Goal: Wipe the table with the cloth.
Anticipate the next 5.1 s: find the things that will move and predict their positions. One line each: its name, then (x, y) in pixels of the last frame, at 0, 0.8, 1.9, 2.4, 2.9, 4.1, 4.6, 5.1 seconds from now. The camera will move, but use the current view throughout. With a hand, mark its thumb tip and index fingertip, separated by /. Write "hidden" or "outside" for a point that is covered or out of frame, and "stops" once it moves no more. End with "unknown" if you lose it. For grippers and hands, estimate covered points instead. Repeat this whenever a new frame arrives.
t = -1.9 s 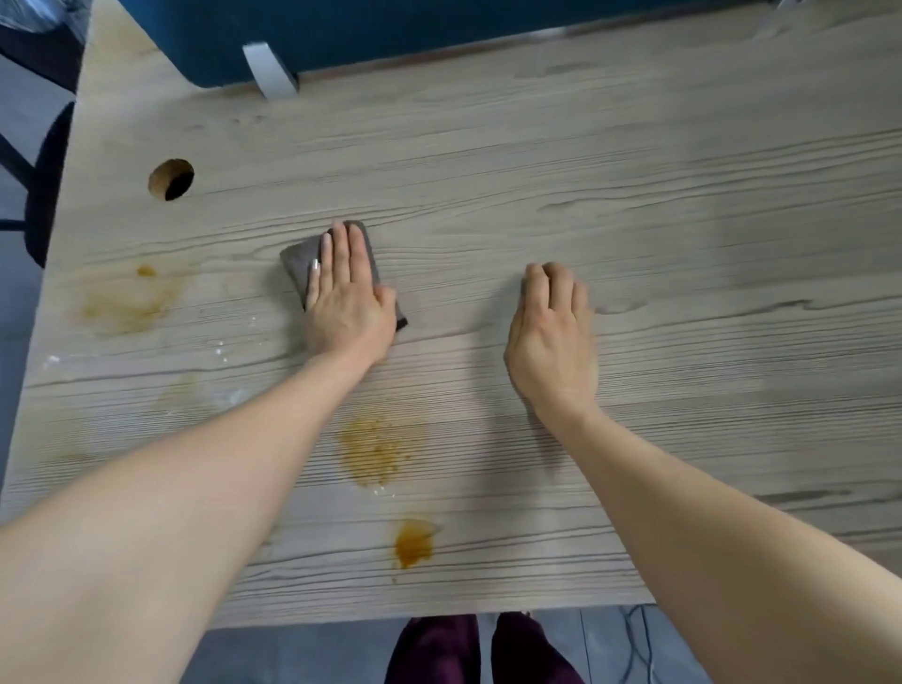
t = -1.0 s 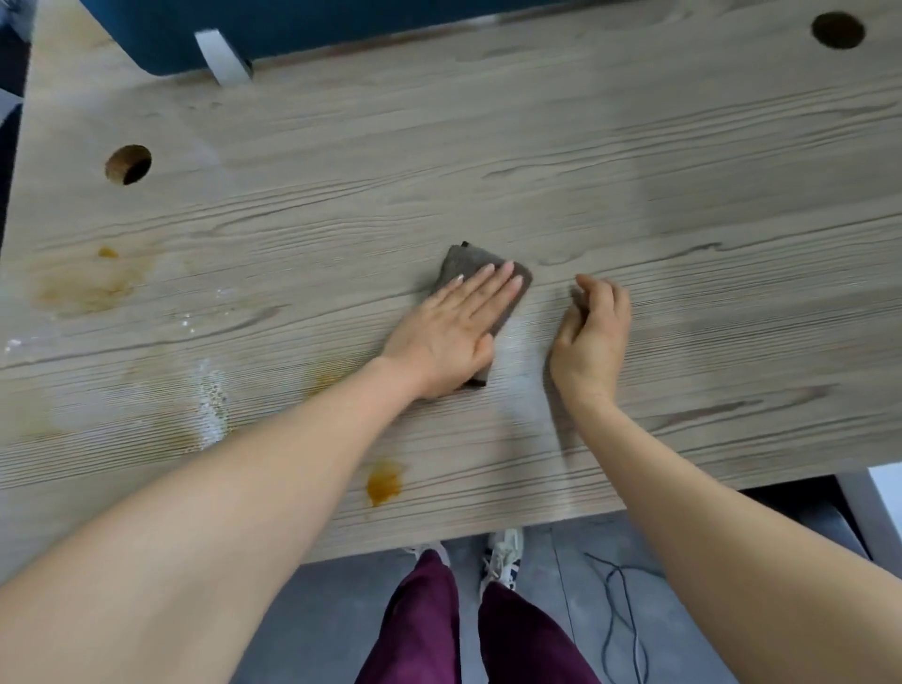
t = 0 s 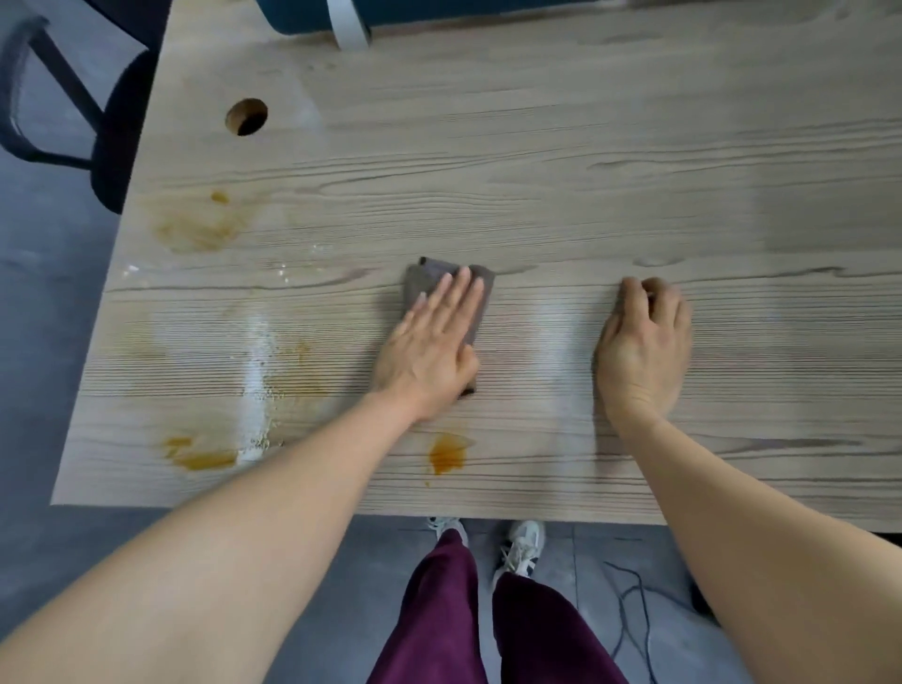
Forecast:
folded gray cloth: (445, 320) (425, 313) (617, 363) (693, 407) (527, 392) (465, 444) (394, 431) (518, 437)
left hand: (468, 334)/(467, 267) (464, 320)/(434, 262) (652, 387)/(665, 317) (730, 439)/(754, 363) (576, 404)/(567, 333) (489, 470)/(489, 400) (372, 425)/(370, 367) (332, 474)/(335, 423)
right hand: (626, 313)/(634, 286) (600, 343)/(599, 319) (757, 412)/(754, 386) (832, 451)/(835, 422) (651, 433)/(650, 403) (620, 455)/(638, 391) (408, 401)/(421, 357) (484, 437)/(526, 382)

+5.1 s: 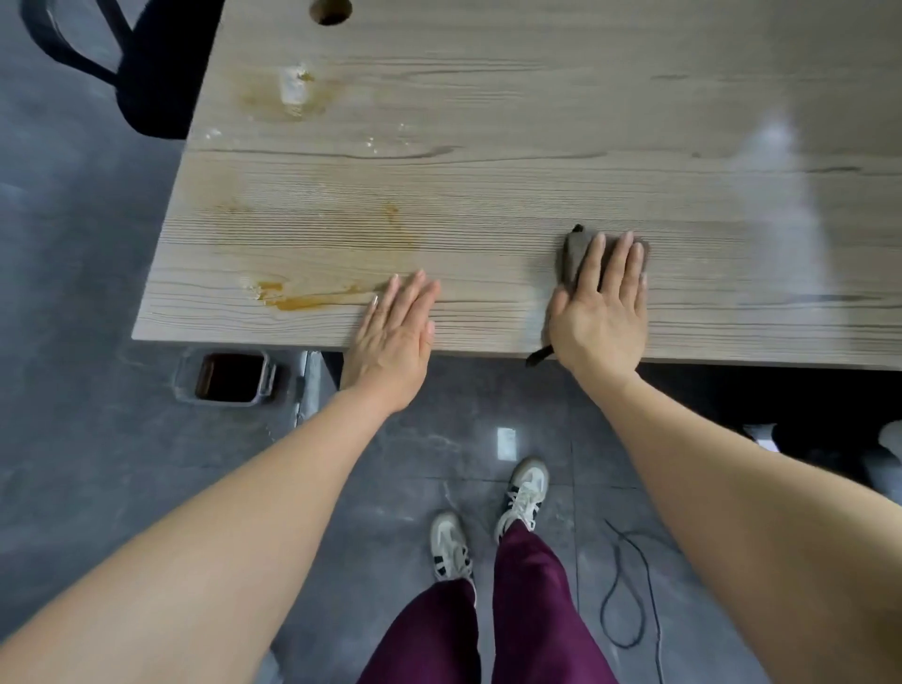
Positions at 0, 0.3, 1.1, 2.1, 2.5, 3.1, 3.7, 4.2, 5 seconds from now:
folded gray cloth: (599, 286) (512, 303) (434, 287) (427, 222) (425, 151) (416, 52) (413, 60) (408, 58) outside
left hand: (424, 316)/(427, 272) (425, 315)/(428, 273) (377, 264)/(381, 221) (365, 234)/(350, 194) (350, 150)/(350, 123) (362, 112)/(353, 81) (362, 107)/(353, 77) (365, 109)/(355, 78) (327, 7)/outside
right hand: (567, 287)/(610, 235) (496, 298)/(508, 242) (411, 289)/(420, 235) (399, 223)/(409, 170) (402, 153)/(403, 109) (393, 55)/(399, 15) (388, 61)/(391, 19) (385, 56)/(389, 15) outside

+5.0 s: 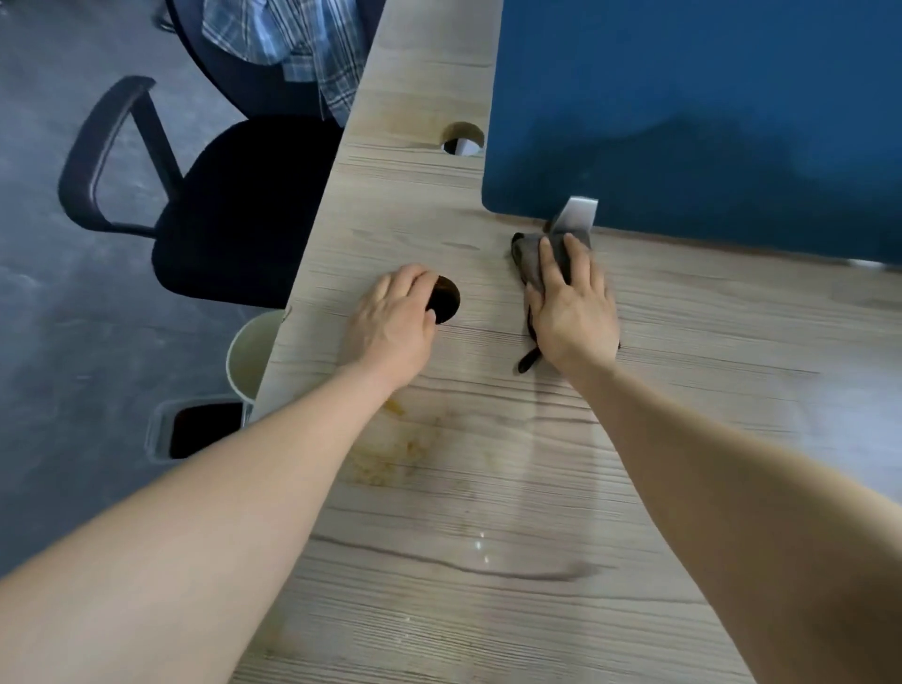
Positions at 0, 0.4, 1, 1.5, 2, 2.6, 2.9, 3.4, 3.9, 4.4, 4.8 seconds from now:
folded gray cloth: (557, 286) (501, 286) (523, 281) (500, 312) (487, 347) (362, 429) (371, 291) (350, 271) (341, 277) (350, 275) (300, 396)
left hand: (429, 304)/(432, 267) (345, 293)/(338, 255) (334, 301)/(325, 267) (334, 302)/(324, 266) (334, 301)/(324, 266) (260, 382)/(272, 368) (261, 387)/(271, 360) (259, 383)/(271, 358) (260, 382)/(272, 360) (260, 381)/(274, 361) (221, 394)/(228, 374)
right hand: (534, 279)/(549, 237) (489, 279)/(492, 235) (522, 277)/(529, 230) (488, 307)/(490, 260) (456, 339)/(469, 293) (328, 446)/(336, 383) (340, 294)/(346, 245) (320, 278)/(318, 231) (311, 286)/(307, 241) (322, 279)/(322, 232) (271, 413)/(257, 357)

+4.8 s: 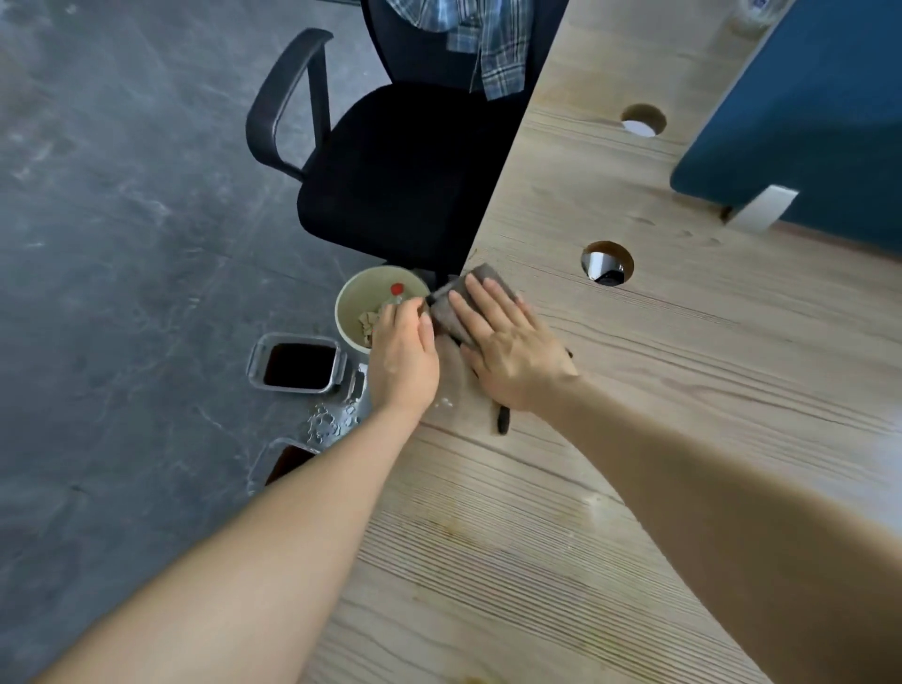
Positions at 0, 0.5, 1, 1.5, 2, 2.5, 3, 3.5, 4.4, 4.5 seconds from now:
folded gray cloth: (488, 326) (493, 393) (483, 342) (485, 337) (564, 383) (658, 415) (672, 420) (697, 426) (689, 405) (701, 417)
left hand: (420, 312)/(418, 298) (503, 365)/(484, 340) (511, 326)/(471, 275) (513, 325)/(490, 267) (594, 369)/(594, 304) (702, 414)/(715, 352) (712, 413)/(722, 352) (738, 418)/(748, 356) (730, 399)/(738, 342) (742, 412)/(748, 351)
right hand: (462, 336)/(455, 285) (566, 380)/(543, 341) (621, 394)/(614, 369) (622, 395)/(616, 363) (736, 412)/(720, 393) (736, 418)/(726, 399) (802, 433)/(788, 416) (825, 460)/(812, 432) (891, 498)/(868, 474) (893, 498)/(869, 479)

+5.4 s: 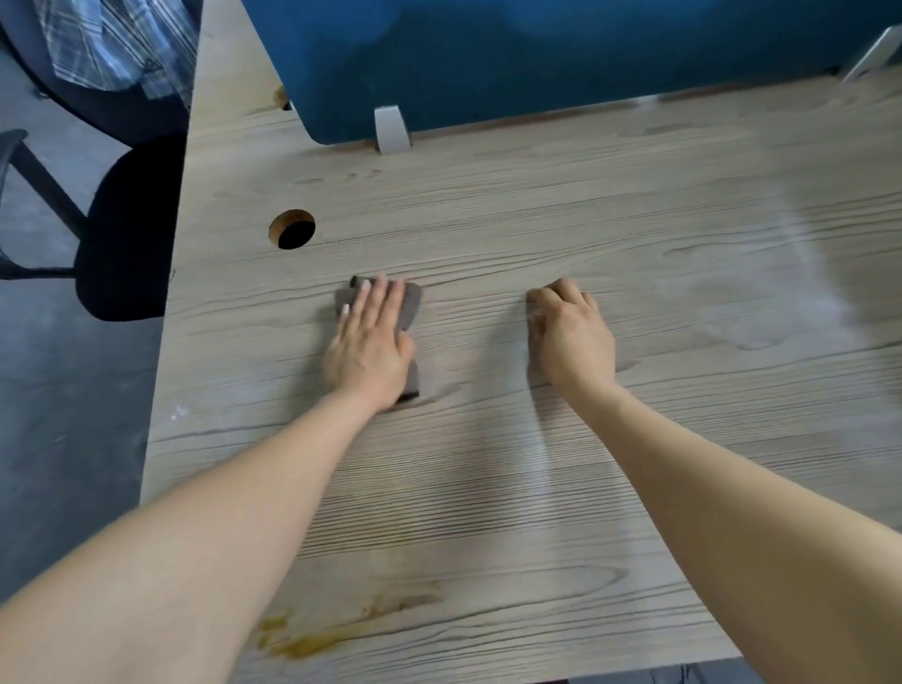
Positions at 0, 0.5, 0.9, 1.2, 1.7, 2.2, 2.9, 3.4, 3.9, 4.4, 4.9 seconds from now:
folded gray cloth: (378, 338) (396, 363) (207, 378) (190, 435) (180, 409) (186, 409) (281, 404) (283, 381) (331, 393) (393, 425) (420, 463)
left hand: (403, 320)/(391, 268) (425, 355)/(415, 294) (227, 363)/(207, 314) (211, 417)/(184, 364) (202, 392)/(173, 343) (207, 389)/(174, 343) (312, 391)/(285, 336) (307, 368)/(279, 316) (360, 389)/(359, 328) (419, 425)/(432, 364) (447, 466)/(457, 398)
right hand: (541, 310)/(536, 303) (466, 331)/(453, 316) (369, 360)/(359, 340) (369, 360)/(362, 340) (361, 364)/(359, 341) (367, 361)/(359, 341) (494, 392)/(490, 371) (497, 396)/(489, 374) (527, 413)/(521, 390) (533, 416)/(524, 391) (512, 417)/(511, 396)

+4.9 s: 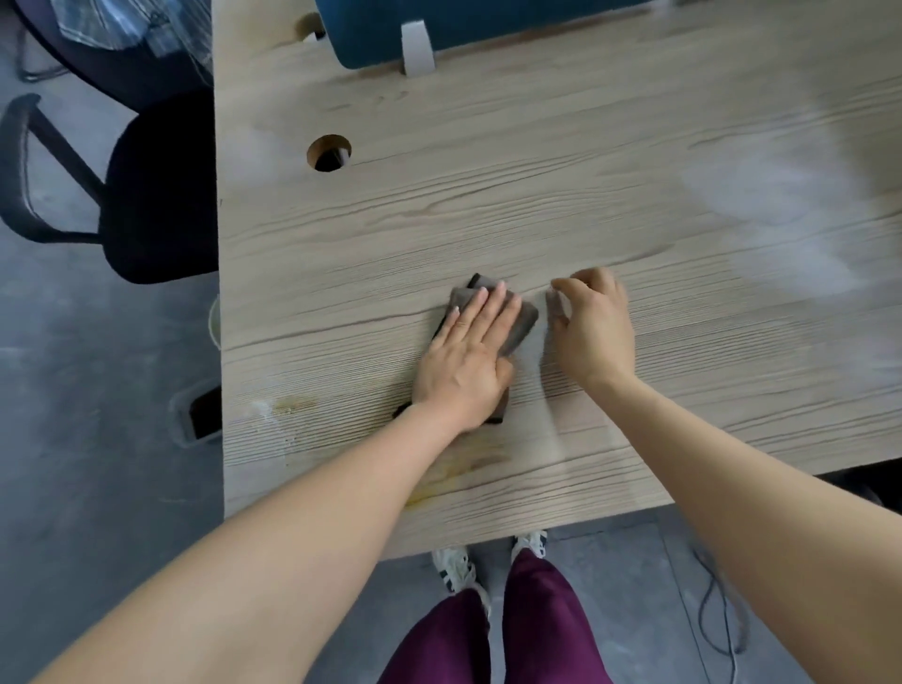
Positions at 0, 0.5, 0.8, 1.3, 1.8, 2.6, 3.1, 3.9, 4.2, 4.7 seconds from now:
folded gray cloth: (478, 347) (303, 393) (253, 364) (249, 377) (249, 388) (318, 403) (380, 390) (350, 355) (477, 392) (464, 378)
left hand: (503, 348)/(509, 283) (326, 386)/(304, 325) (272, 352)/(243, 303) (271, 361)/(237, 313) (268, 376)/(239, 324) (348, 397)/(330, 336) (406, 388)/(400, 325) (378, 350)/(368, 290) (509, 388)/(502, 322) (499, 369)/(481, 312)
right hand: (560, 299)/(556, 284) (382, 347)/(364, 317) (380, 347)/(354, 319) (382, 346)/(356, 319) (382, 344)/(357, 318) (462, 332)/(449, 312) (524, 353)/(508, 332) (567, 382)/(551, 352) (565, 378)/(550, 347) (602, 417)/(583, 386)

